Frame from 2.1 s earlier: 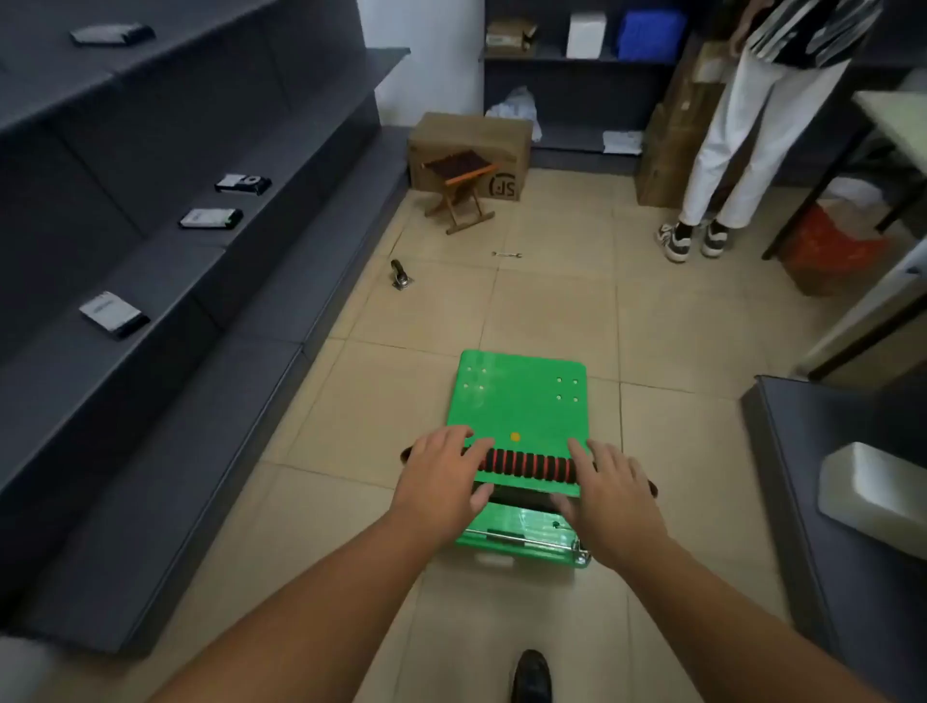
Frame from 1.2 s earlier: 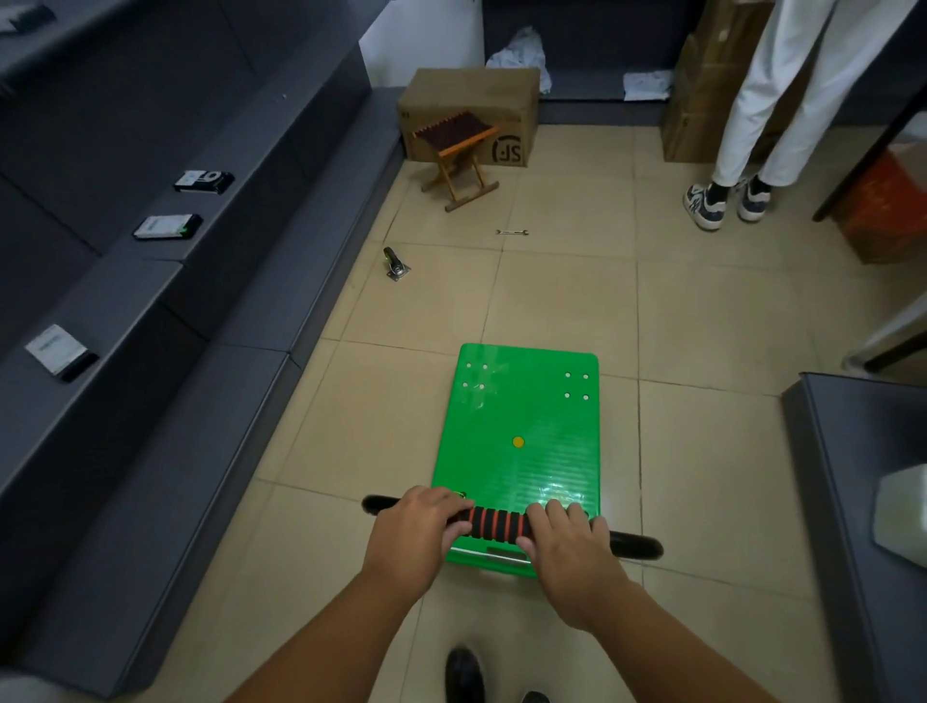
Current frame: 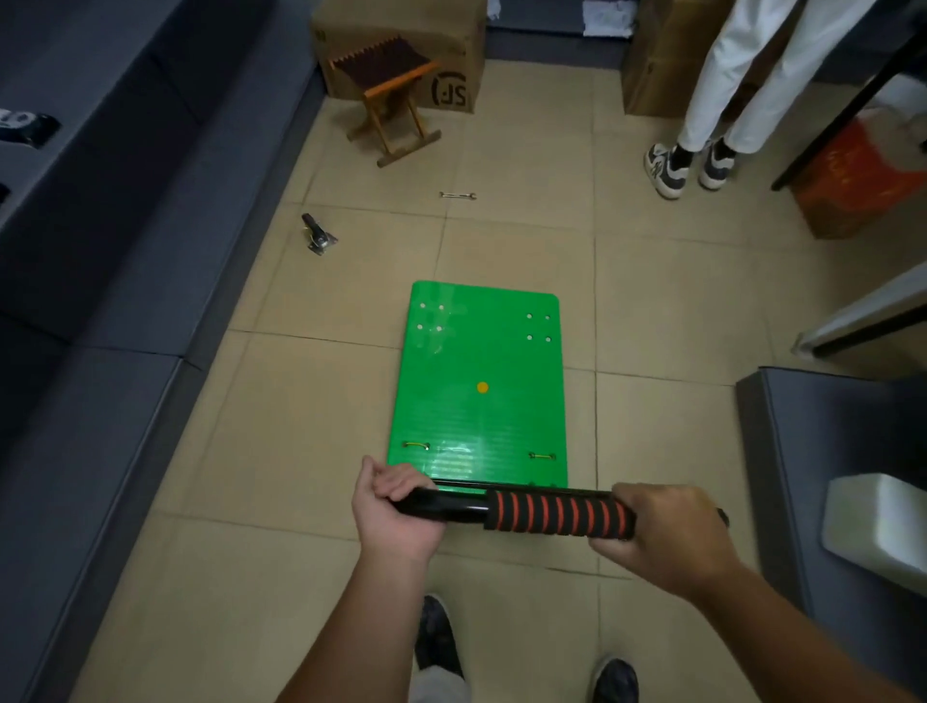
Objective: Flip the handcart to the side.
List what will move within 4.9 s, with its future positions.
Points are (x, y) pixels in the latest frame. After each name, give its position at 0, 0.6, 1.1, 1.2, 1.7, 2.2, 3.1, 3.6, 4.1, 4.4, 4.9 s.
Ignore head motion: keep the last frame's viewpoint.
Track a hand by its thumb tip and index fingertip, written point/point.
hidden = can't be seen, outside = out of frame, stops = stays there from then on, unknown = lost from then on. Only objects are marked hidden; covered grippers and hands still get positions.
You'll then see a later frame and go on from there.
green platform handcart: (482, 388) (542, 393) (571, 382) (569, 378) (571, 357) (566, 353) (555, 348) (557, 346) (557, 346) (544, 348) (532, 370)
left hand: (375, 453)/(382, 461) (710, 496)/(742, 516) (732, 504)/(749, 525) (719, 509)/(732, 528) (703, 517)/(711, 530) (659, 560)/(662, 574) (585, 578)/(555, 567) (771, 545)/(759, 525) (677, 362)/(665, 356) (661, 278)/(649, 278) (656, 249)/(637, 254)
right hand: (591, 539)/(620, 533) (891, 580)/(899, 579) (875, 637)/(894, 646) (829, 649)/(842, 660) (771, 622)/(787, 625) (690, 661)/(691, 670) (649, 640)/(651, 594) (882, 522)/(868, 477) (767, 320)/(749, 300) (708, 263)/(684, 245) (673, 248)/(656, 254)

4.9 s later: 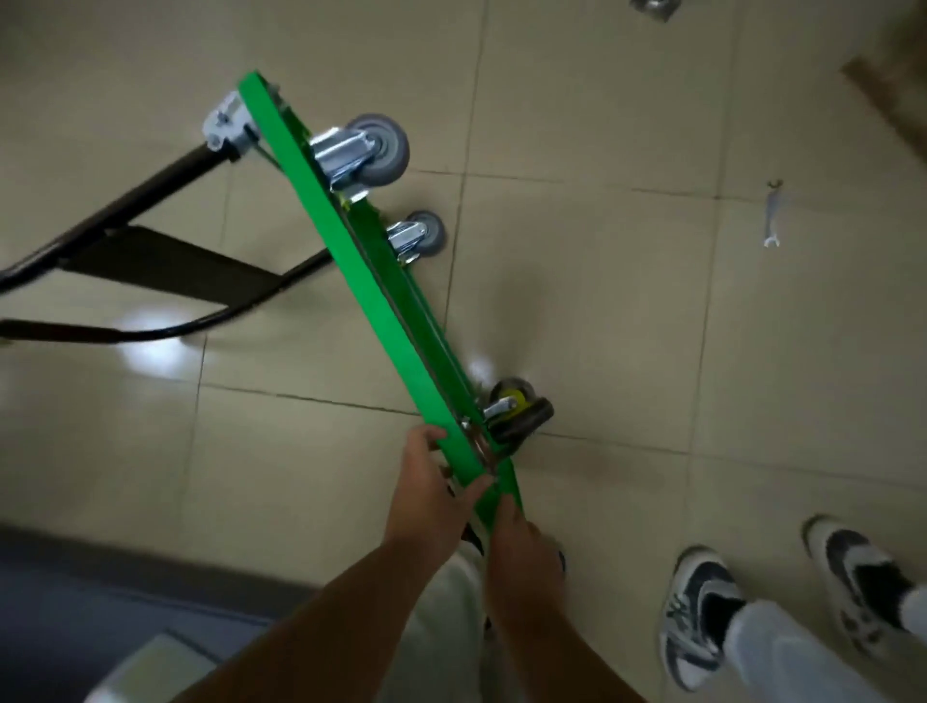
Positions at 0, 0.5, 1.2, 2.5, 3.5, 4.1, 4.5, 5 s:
green platform handcart: (388, 304) (376, 228) (428, 250) (645, 258) (688, 256) (642, 257) (620, 247) (629, 257)
left hand: (486, 485)/(456, 435) (588, 290)/(495, 254) (686, 236)/(598, 246) outside outside outside outside outside
right hand: (497, 523)/(499, 492) (599, 342)/(594, 305) (718, 287)/(675, 260) outside outside outside outside outside

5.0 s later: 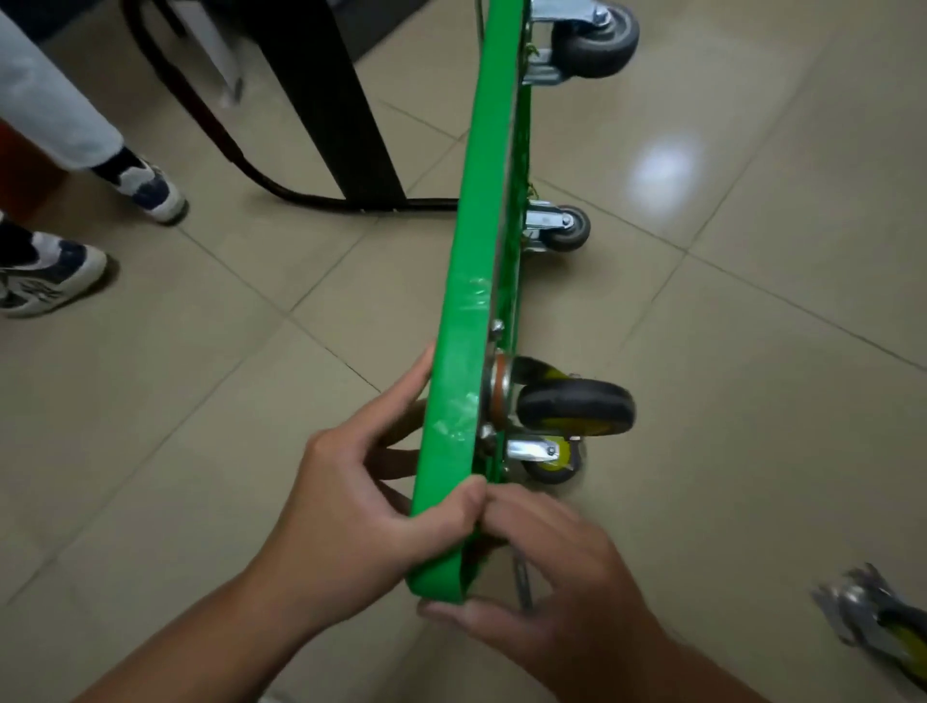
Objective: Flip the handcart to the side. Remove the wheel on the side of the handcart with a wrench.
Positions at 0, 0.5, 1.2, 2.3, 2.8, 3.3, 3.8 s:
green platform handcart: (485, 246) (512, 283) (519, 365) (545, 362) (556, 394) (558, 383) (567, 381)
small silver wrench: (523, 583) (522, 575) (522, 571) (697, 618) (613, 629) (629, 649) (635, 626)
left hand: (481, 500)/(446, 347) (508, 472)/(469, 321) (537, 519)/(490, 341) (544, 560)/(493, 406) (564, 537)/(518, 429) (552, 486)/(550, 439) (646, 520)/(583, 408)
right hand: (429, 588)/(448, 500) (448, 556)/(475, 476) (504, 595)/(543, 568) (716, 629)/(676, 655) (640, 620)/(603, 578) (650, 619)/(603, 602) (673, 646)/(622, 560)

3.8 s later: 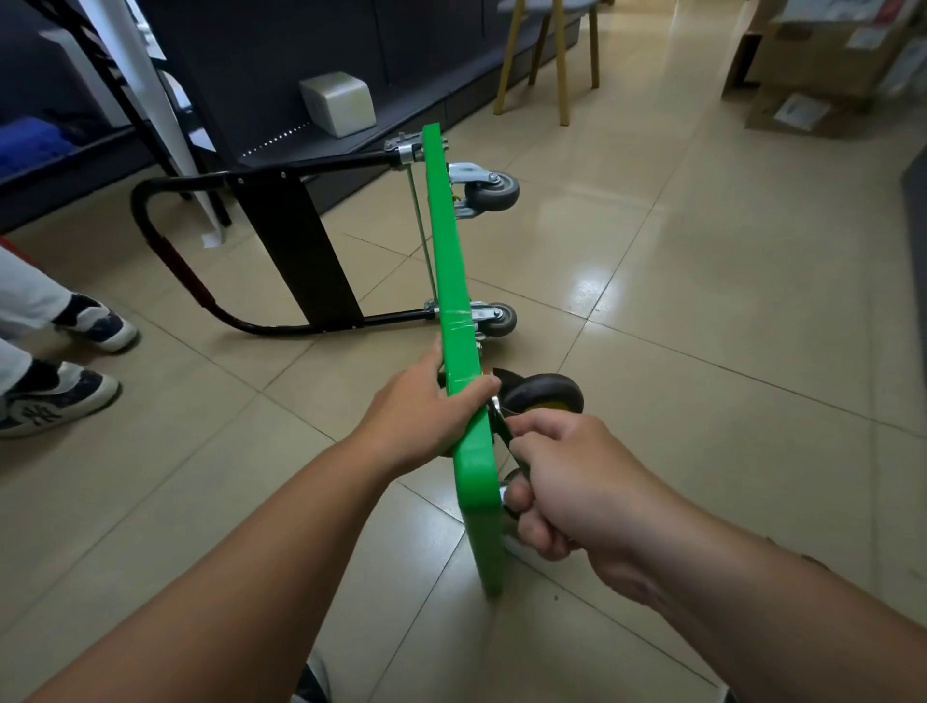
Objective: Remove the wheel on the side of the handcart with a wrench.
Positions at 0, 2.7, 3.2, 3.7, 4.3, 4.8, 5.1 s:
green platform handcart: (458, 312) (477, 317) (478, 316) (473, 315) (480, 313) (483, 318) (503, 317)
small silver wrench: (508, 439) hidden (530, 422) (525, 426) (534, 463) (514, 453) (556, 482)
left hand: (506, 373)/(478, 345) (511, 362)/(492, 344) (524, 362)/(496, 344) (519, 371)/(490, 346) (523, 373)/(499, 355) (512, 374)/(497, 358) (544, 400)/(519, 367)

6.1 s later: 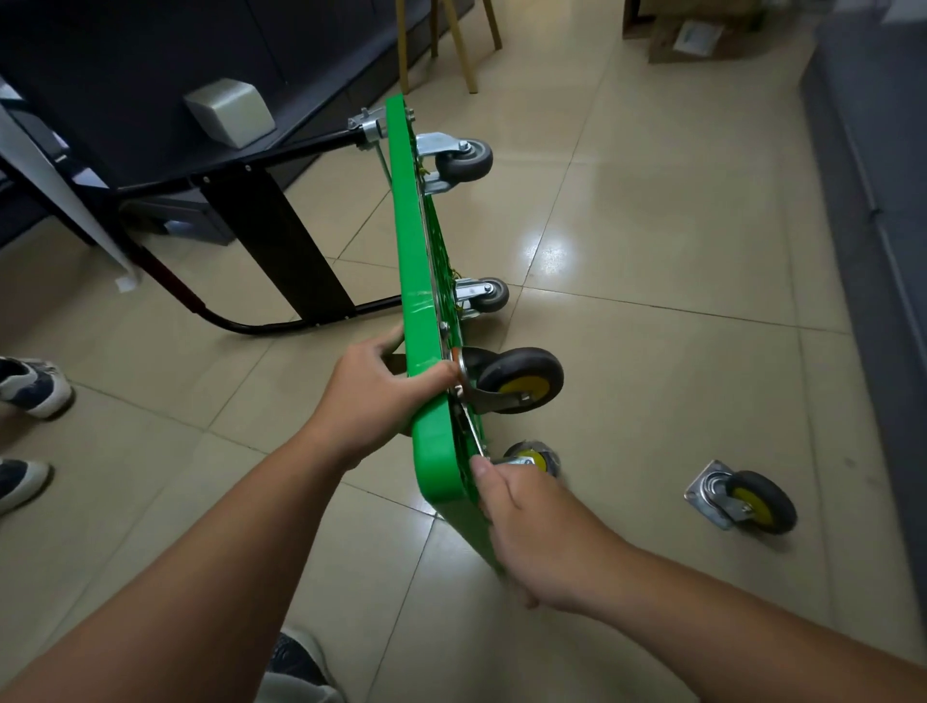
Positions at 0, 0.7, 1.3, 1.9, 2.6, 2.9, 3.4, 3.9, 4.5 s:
small silver wrench: (478, 446) (503, 419) (499, 428) (561, 481) (517, 416) (504, 406) (499, 436) (495, 423) (516, 414)
left hand: (456, 369)/(447, 334) (463, 337)/(450, 320) (456, 335)/(452, 316) (458, 325)/(450, 313) (455, 336)/(452, 317) (465, 333)/(458, 320) (456, 337)/(447, 315) (454, 336)/(444, 313) (451, 338)/(440, 312)
right hand: (477, 450)/(492, 514) (481, 400)/(492, 433) (503, 444)/(508, 483) (565, 472)/(584, 534) (521, 411)/(511, 454) (492, 382)/(492, 432) (521, 471)/(529, 495) (511, 461)/(504, 455) (503, 410)/(505, 409)

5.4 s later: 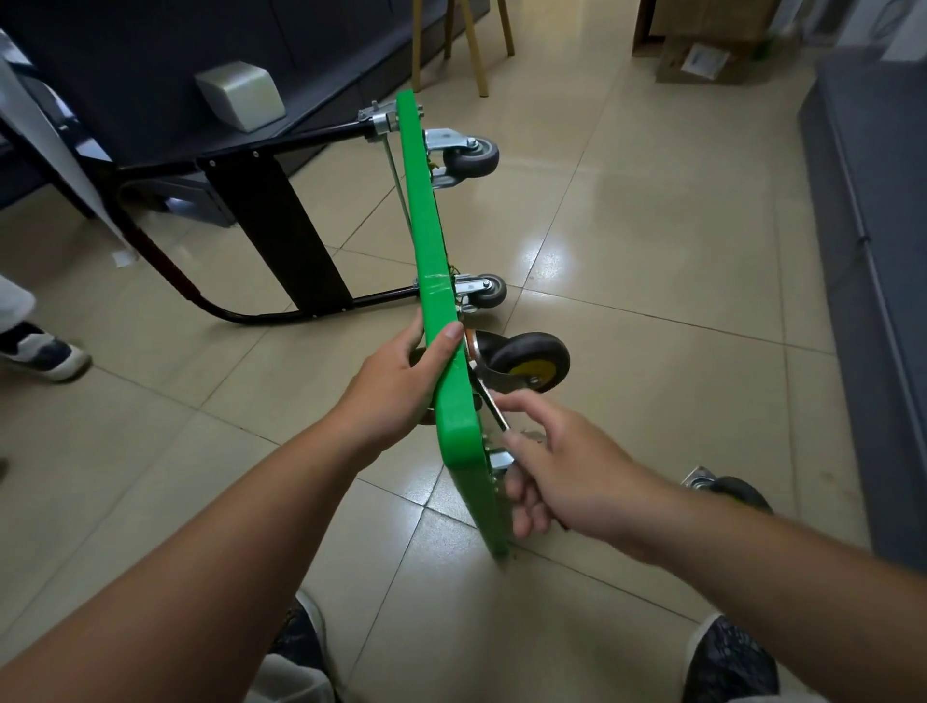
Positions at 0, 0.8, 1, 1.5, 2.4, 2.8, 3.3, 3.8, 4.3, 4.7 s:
small silver wrench: (503, 425) (535, 418) (521, 404) (503, 443) (520, 420) (533, 425) (510, 455) (549, 454) (530, 428) (522, 407)
left hand: (456, 323)/(455, 307) (460, 323)/(451, 301) (461, 323)/(462, 306) (459, 324)/(458, 305) (464, 334)/(460, 309) (465, 331)/(455, 303) (458, 333)/(451, 304) (459, 341)/(475, 345) (458, 349)/(428, 293) (459, 352)/(456, 297)
right hand: (502, 428)/(474, 394) (521, 398)/(503, 385) (491, 388)/(484, 392) (501, 447)/(482, 394) (508, 404)/(486, 394) (525, 409)/(507, 404) (500, 439)/(487, 400) (564, 465)/(544, 448) (529, 408)/(507, 402) (524, 391)/(513, 411)

